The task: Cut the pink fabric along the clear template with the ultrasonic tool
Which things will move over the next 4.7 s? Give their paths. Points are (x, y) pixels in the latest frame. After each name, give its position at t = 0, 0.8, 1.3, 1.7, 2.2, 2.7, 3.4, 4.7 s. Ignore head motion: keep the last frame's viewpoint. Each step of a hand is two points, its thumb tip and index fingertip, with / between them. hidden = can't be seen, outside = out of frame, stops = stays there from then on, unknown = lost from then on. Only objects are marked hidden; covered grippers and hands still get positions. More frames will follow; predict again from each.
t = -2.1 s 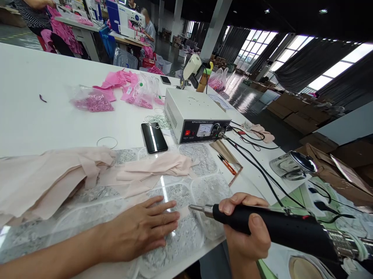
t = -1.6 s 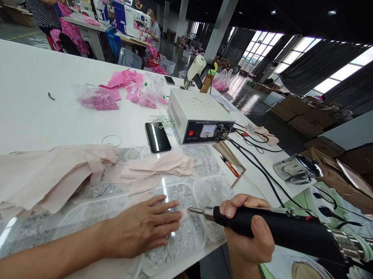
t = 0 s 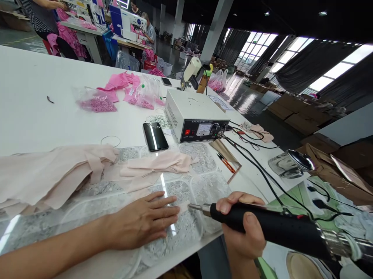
black handheld ultrasonic tool: (271, 226) (274, 226) (271, 224) (271, 220) (271, 218) (270, 214) (261, 234) (264, 223)
pale pink fabric piece: (117, 258) (114, 248) (108, 244) (113, 240) (115, 238) (112, 243) (105, 253) (103, 248)
left hand: (169, 235)/(180, 221) (170, 215)/(180, 206) (164, 215)/(179, 210) (165, 220)/(180, 215) (163, 225)/(186, 213) (161, 228)/(190, 217) (161, 227)/(185, 221) (167, 228)/(175, 227)
right hand: (247, 212)/(242, 205) (246, 211)/(245, 203) (245, 207)/(244, 201) (245, 204)/(245, 199) (245, 202)/(244, 196) (246, 202)/(243, 196) (253, 225)/(244, 214) (244, 210)/(241, 203)

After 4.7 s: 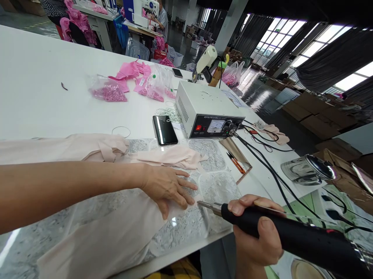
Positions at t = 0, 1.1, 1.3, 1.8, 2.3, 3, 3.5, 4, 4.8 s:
black handheld ultrasonic tool: (283, 232) (278, 235) (276, 234) (266, 238) (261, 243) (251, 249) (275, 253) (294, 247) (273, 215)
pale pink fabric piece: (114, 235) (114, 234) (113, 235) (111, 240) (111, 242) (110, 244) (109, 245) (152, 219) (166, 220)
left hand: (175, 222)/(182, 222) (164, 219)/(179, 218) (165, 219)/(178, 219) (165, 219)/(178, 221) (165, 221)/(176, 220) (169, 220)/(177, 219) (169, 221)/(180, 221) (158, 234)/(167, 214) (160, 235)/(177, 218)
right hand: (260, 216)/(256, 207) (258, 220)/(250, 207) (254, 220)/(249, 211) (248, 224)/(242, 217) (242, 233)/(235, 222) (233, 238)/(226, 227) (262, 246)/(249, 227) (269, 234)/(260, 219) (259, 206)/(250, 198)

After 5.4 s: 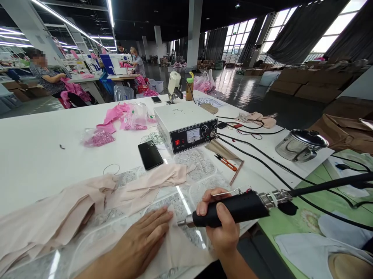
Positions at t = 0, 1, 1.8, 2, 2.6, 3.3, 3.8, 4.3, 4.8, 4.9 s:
black handheld ultrasonic tool: (236, 209) (238, 208) (221, 208) (220, 208) (218, 209) (227, 211) (228, 209) (240, 217) (235, 218) (236, 218)
pale pink fabric piece: (163, 248) (162, 246) (148, 259) (148, 259) (149, 258) (150, 260) (150, 258) (154, 260) stops
left hand: (162, 238)/(170, 229) (163, 237)/(171, 230) (163, 239)/(169, 231) (163, 239)/(169, 233) (164, 238)/(170, 233) (165, 240)/(170, 233) (165, 240)/(173, 227) (167, 245)/(176, 228) stops
right hand: (220, 203)/(214, 197) (219, 200)/(215, 194) (204, 200)/(202, 193) (202, 200)/(201, 195) (200, 200)/(199, 196) (210, 204)/(207, 198) (209, 204)/(207, 200) (221, 210)/(217, 201) (216, 212)/(212, 204) (215, 213)/(212, 204)

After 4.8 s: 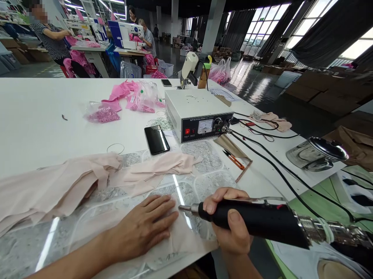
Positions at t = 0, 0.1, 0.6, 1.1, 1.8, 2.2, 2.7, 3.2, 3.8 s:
black handheld ultrasonic tool: (255, 219) (256, 218) (269, 228) (293, 257) (272, 234) (268, 231) (312, 276) outside (293, 257)
pale pink fabric piece: (156, 242) (157, 242) (157, 240) (156, 239) (155, 242) (156, 240) (144, 230) (139, 238) (135, 238)
left hand: (170, 231)/(179, 215) (171, 233)/(180, 215) (171, 232)/(181, 215) (171, 237)/(183, 217) (175, 245)/(185, 219) (174, 245)/(185, 218) (173, 240)/(183, 219) (179, 252)/(188, 230) (178, 254)/(187, 230)
right hand: (232, 209)/(228, 199) (231, 209)/(228, 199) (247, 216)/(240, 205) (270, 247)/(258, 230) (245, 223)/(240, 210) (238, 222)/(234, 211) (287, 265)/(271, 245) outside/(279, 253) (255, 245)/(251, 227)

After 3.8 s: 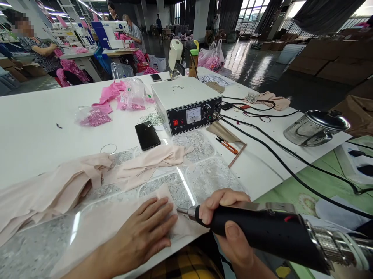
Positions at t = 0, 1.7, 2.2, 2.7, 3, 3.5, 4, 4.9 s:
black handheld ultrasonic tool: (261, 230) hidden (279, 240) (262, 234) (259, 236) (251, 228) (251, 226) hidden
pale pink fabric piece: (125, 229) (122, 229) (120, 227) (112, 233) (112, 231) (111, 232) (111, 232) (57, 260)
left hand: (169, 240)/(178, 218) (183, 243)/(189, 219) (182, 247)/(191, 223) (184, 249)/(190, 223) (183, 251)/(190, 222) (183, 256)/(191, 222) (183, 257)/(191, 222) (142, 239)/(151, 215)

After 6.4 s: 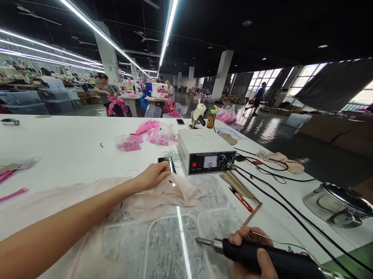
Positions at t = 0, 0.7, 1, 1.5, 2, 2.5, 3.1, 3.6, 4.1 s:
black handheld ultrasonic tool: (273, 261) outside outside (286, 259) (273, 246) (275, 248) (271, 241) (275, 249) (276, 251)
pale pink fabric piece: (160, 194) (147, 261) (156, 275) outside (162, 276) (162, 270) (164, 258) (159, 261) (158, 265)
left hand: (173, 176)/(172, 171) (156, 251)/(157, 254) outside (178, 256)/(191, 238) (184, 251)/(194, 236) (178, 246)/(195, 236) (178, 247)/(195, 238) (181, 248)/(199, 231) (183, 248)/(197, 231)
right hand: (264, 249)/(254, 234) (295, 271)/(278, 253) outside/(289, 262) (270, 243)/(263, 232) (258, 233)/(250, 222) (259, 231)/(253, 224) (255, 223)/(252, 218) (259, 229)/(255, 224) (258, 231)/(256, 225)

